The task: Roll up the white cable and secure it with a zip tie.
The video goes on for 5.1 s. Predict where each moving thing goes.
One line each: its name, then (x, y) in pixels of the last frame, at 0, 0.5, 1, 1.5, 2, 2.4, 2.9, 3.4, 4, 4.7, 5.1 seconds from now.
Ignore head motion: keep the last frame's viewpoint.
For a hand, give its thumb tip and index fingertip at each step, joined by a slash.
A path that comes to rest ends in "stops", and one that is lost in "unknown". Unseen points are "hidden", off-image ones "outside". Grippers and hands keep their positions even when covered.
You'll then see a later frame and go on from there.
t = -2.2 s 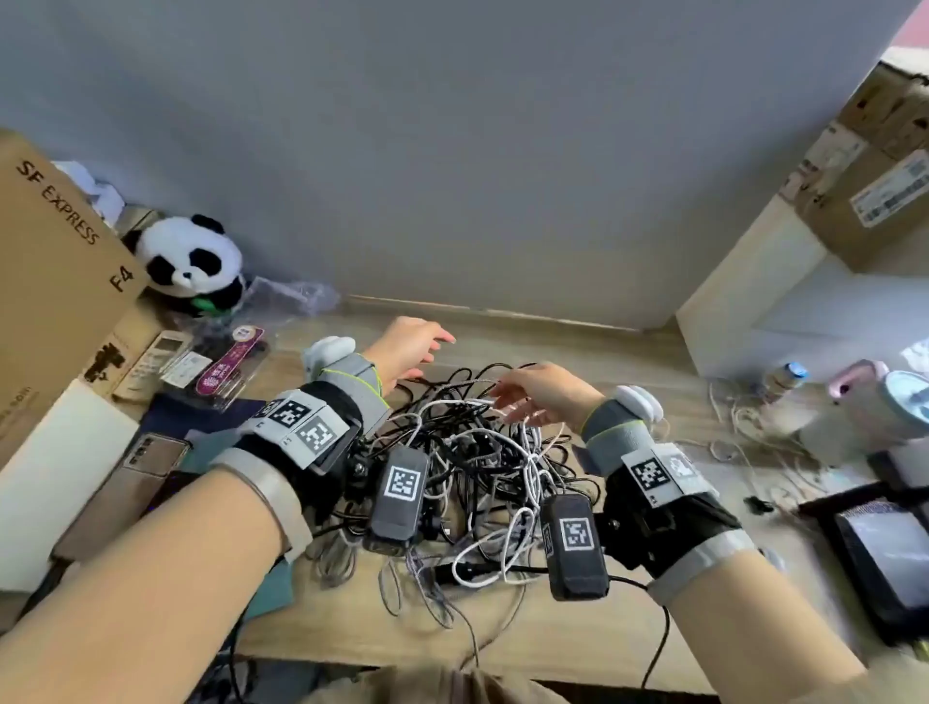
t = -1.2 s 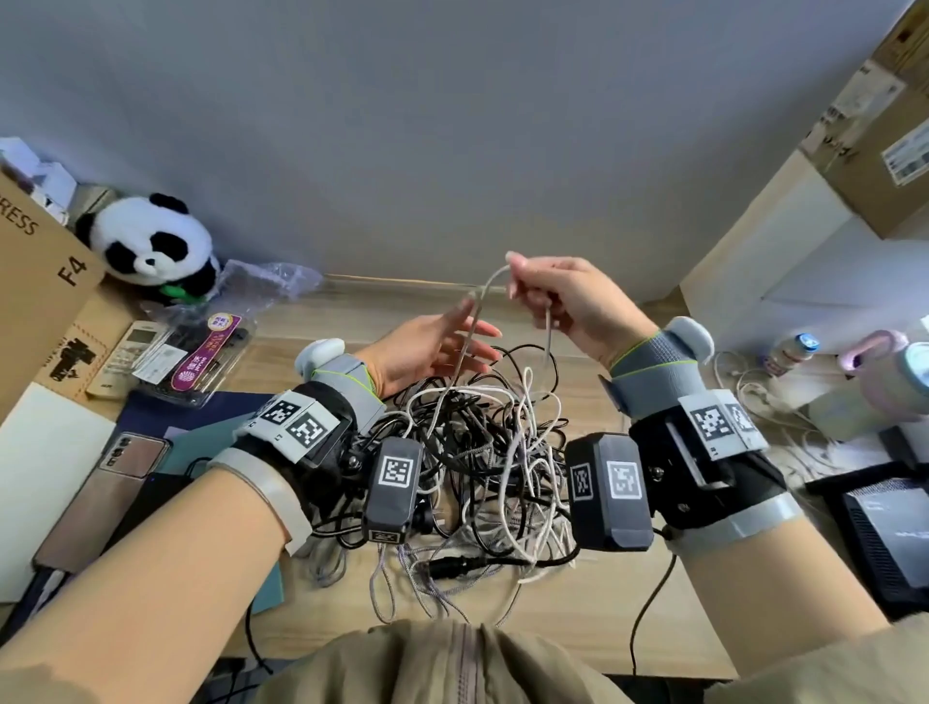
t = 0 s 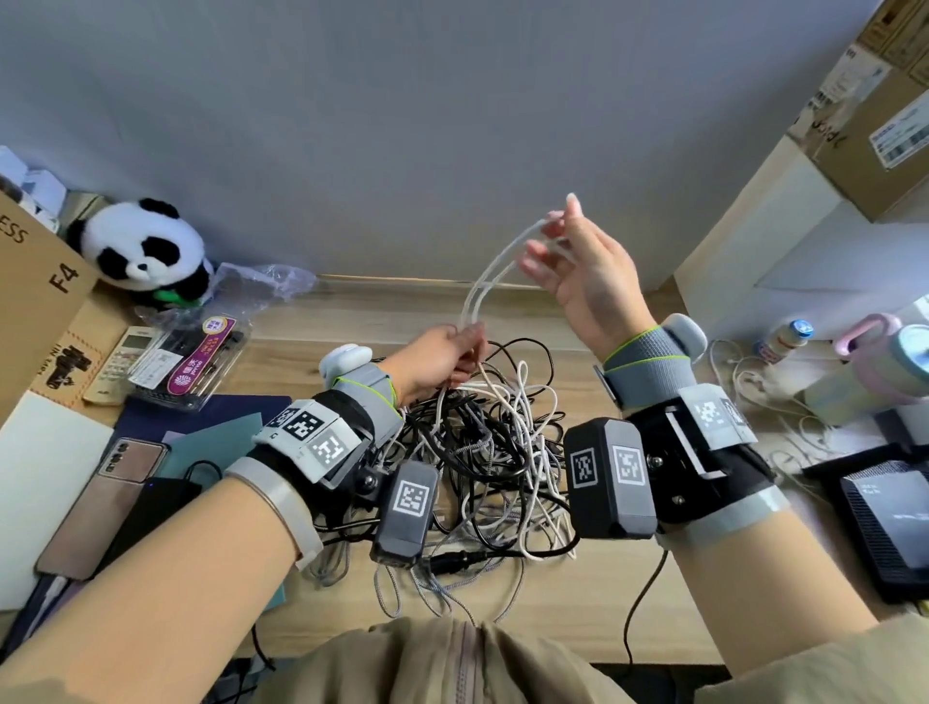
white cable: (479, 327) (477, 258) (513, 341) (508, 337) (469, 320) (428, 326) (458, 334) (454, 296) (429, 310) (443, 309) (457, 330)
left hand: (486, 322)/(485, 361) (453, 185)/(470, 226) (483, 344)/(485, 373) (467, 315)/(469, 349) (416, 297)/(438, 302) (406, 290)/(416, 312) (475, 346)/(453, 361) (401, 313)/(404, 342) (440, 314)/(455, 322) (454, 307)/(438, 340) (493, 360)/(471, 367)
right hand: (561, 204)/(545, 224) (456, 310)/(469, 358) (487, 295)/(484, 313) (511, 300)/(508, 304) (485, 325)/(476, 327) (456, 344)/(456, 347) (482, 307)/(480, 318) (522, 293)/(519, 303) (445, 335)/(446, 343) (510, 289)/(509, 306) (493, 292)/(490, 288)

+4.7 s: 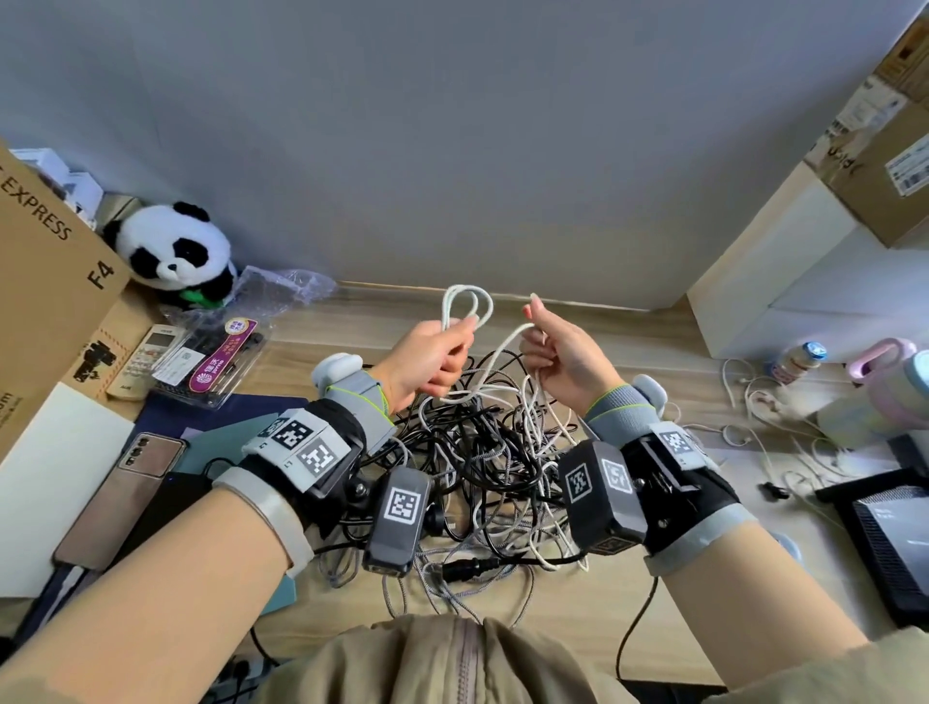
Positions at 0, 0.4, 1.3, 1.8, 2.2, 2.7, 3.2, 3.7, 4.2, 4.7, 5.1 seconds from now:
white cable: (467, 316) (480, 338) (442, 318) (474, 338) (471, 331) (478, 335) (430, 301) (460, 319) (466, 322) (428, 292) (444, 309)
left hand: (477, 316)/(461, 347) (513, 368)/(492, 374) (453, 321)/(447, 345) (509, 371)/(485, 374) (512, 372)/(499, 362) (512, 369)/(495, 372) (453, 311)/(461, 332) (491, 340)/(489, 349) (500, 363)/(495, 359) (455, 303)/(455, 329) (475, 326)/(446, 352)
right hand: (532, 300)/(530, 316) (514, 302)/(512, 299) (508, 335)/(536, 361) (523, 284)/(519, 304) (515, 294)/(512, 309) (509, 307)/(504, 311) (478, 353)/(473, 419) (534, 287)/(544, 316) (516, 285)/(510, 299) (492, 329)/(499, 381) (525, 298)/(560, 335)

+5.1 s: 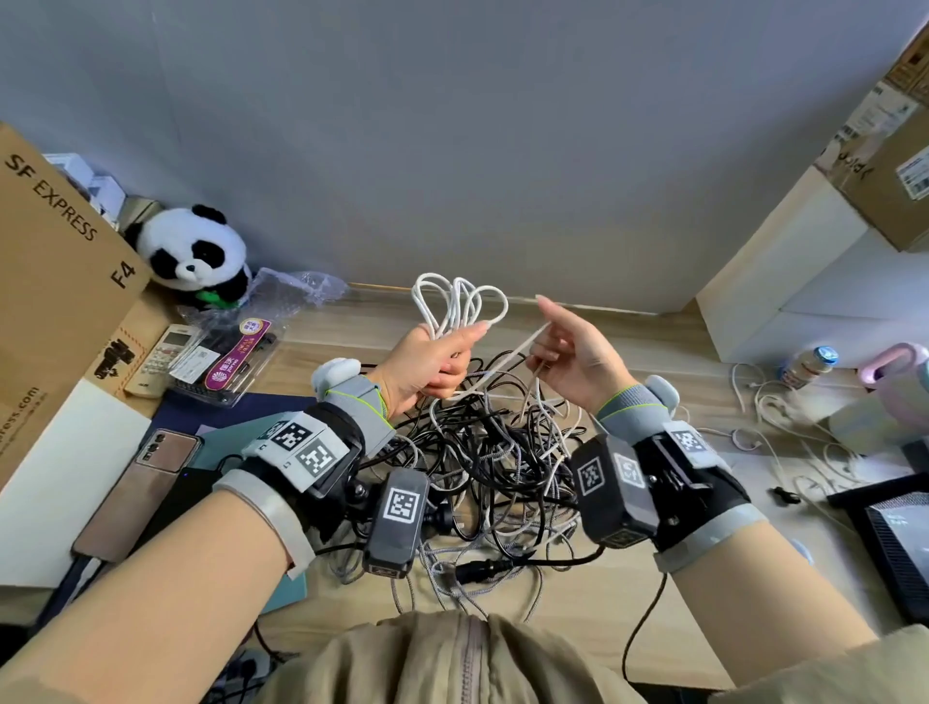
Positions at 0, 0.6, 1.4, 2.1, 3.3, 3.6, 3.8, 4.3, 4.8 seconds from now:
white cable: (456, 309) (475, 319) (439, 286) (479, 339) (566, 407) (602, 405) (594, 387) (578, 390) (576, 380)
left hand: (486, 326)/(458, 351) (509, 344)/(509, 361) (469, 297)/(458, 329) (509, 370)/(504, 386) (569, 398)/(549, 414) (598, 414)/(591, 429) (592, 402)/(592, 412) (581, 402)/(577, 410) (588, 397)/(594, 414)
right hand: (535, 299)/(570, 335) (537, 286)/(527, 302) (543, 278)/(568, 317) (526, 291)/(539, 317) (560, 328)/(588, 362) (609, 351)/(607, 378) (640, 394)/(623, 407) (626, 464)/(629, 471) (665, 425)/(646, 434)

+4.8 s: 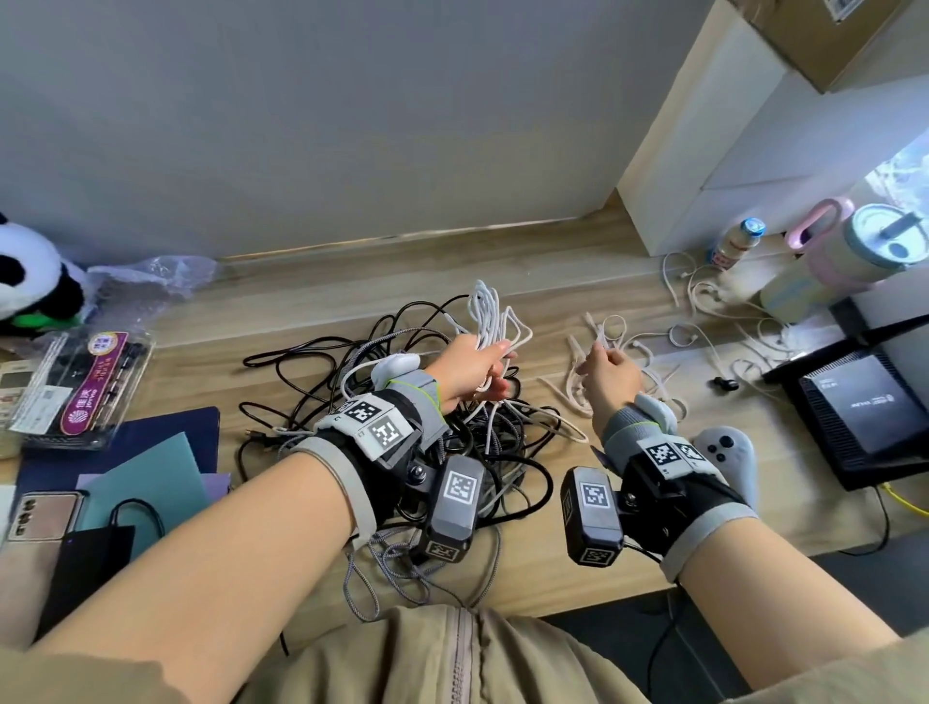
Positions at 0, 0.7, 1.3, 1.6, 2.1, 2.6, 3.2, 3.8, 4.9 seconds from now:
white cable: (491, 325) (480, 341) (414, 307) (387, 301) (383, 313) (391, 350) (392, 364) (416, 394) (432, 396)
white zip tie: (598, 335) (455, 284) (430, 271) (408, 313) (377, 269) (359, 327) (361, 337) hidden (433, 310)
left hand: (507, 340)/(516, 358) (468, 348)/(464, 394) (378, 311)/(407, 336) (351, 300)/(391, 324) (364, 305)/(383, 344) (366, 317)/(384, 362) (374, 344)/(382, 373) (398, 385)/(412, 395) (436, 369)/(384, 409)
right hand: (598, 345)/(579, 361) (476, 301)/(441, 330) (447, 309)/(438, 322) (453, 294)/(445, 310) (383, 277)/(395, 306) (371, 317)/(380, 334) (360, 333)/(374, 349) (379, 378)/(388, 376) (430, 328)/(443, 328)

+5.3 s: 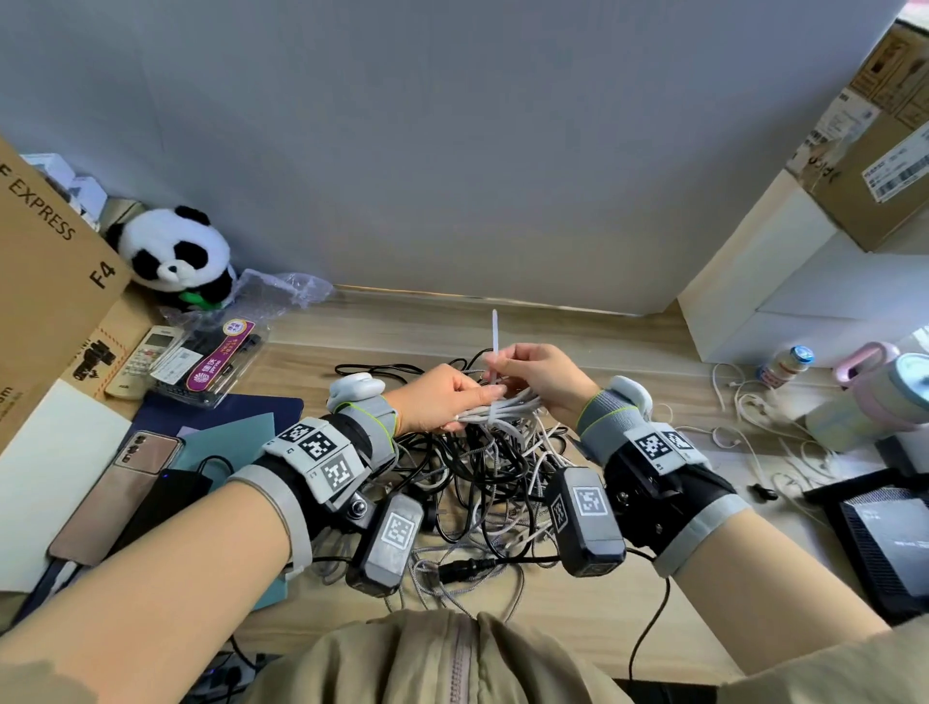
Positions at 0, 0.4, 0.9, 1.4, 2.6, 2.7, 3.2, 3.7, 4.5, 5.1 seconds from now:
white cable: (498, 408) (482, 425) (472, 384) (464, 359) (468, 367) (471, 370) (463, 399) (491, 402) (432, 301) (408, 268)
white zip tie: (495, 334) (498, 345) (485, 302) (476, 364) (483, 372) (473, 375) (462, 387) (486, 378) (419, 293) (399, 265)
left hand: (504, 390)/(470, 423) (498, 400)/(481, 435) (485, 389)/(464, 419) (481, 387)/(475, 377) (478, 389)/(469, 397) (476, 391)/(471, 401) (480, 408)/(466, 391) (477, 399)/(480, 396) (422, 318)/(422, 307) (396, 293)/(384, 282)
right hand: (484, 358)/(492, 368) (479, 374)/(497, 385) (482, 313)/(480, 334) (479, 352)/(482, 359) (491, 363)/(488, 376) (480, 368)/(480, 382) (462, 381)/(463, 376) (490, 341)/(494, 342) (463, 312)/(460, 323) (436, 296)/(434, 292)

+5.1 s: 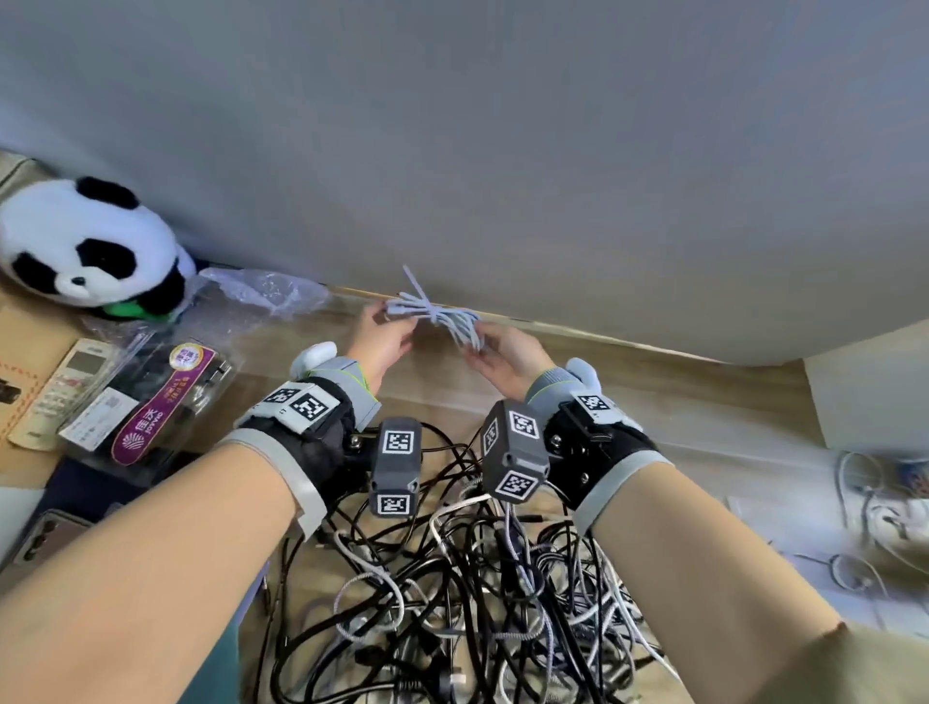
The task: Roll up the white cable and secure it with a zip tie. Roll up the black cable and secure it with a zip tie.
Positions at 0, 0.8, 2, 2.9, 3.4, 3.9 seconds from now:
white cable: (434, 315) (438, 403) stops
white zip tie: (421, 293) (413, 313) stops
thin black cable: hidden (489, 469) (542, 501) (565, 415) (602, 391) (540, 472)
left hand: (413, 324)/(398, 302) (450, 418)/(473, 419) (525, 567)/(526, 525) (569, 420)/(575, 525) (530, 427)/(553, 476) (592, 479)/(597, 501)
right hand: (470, 333)/(467, 328) (522, 409)/(507, 414) (608, 517)/(548, 494) (517, 551)/(519, 574) (625, 468)/(595, 493) (592, 487)/(595, 567)

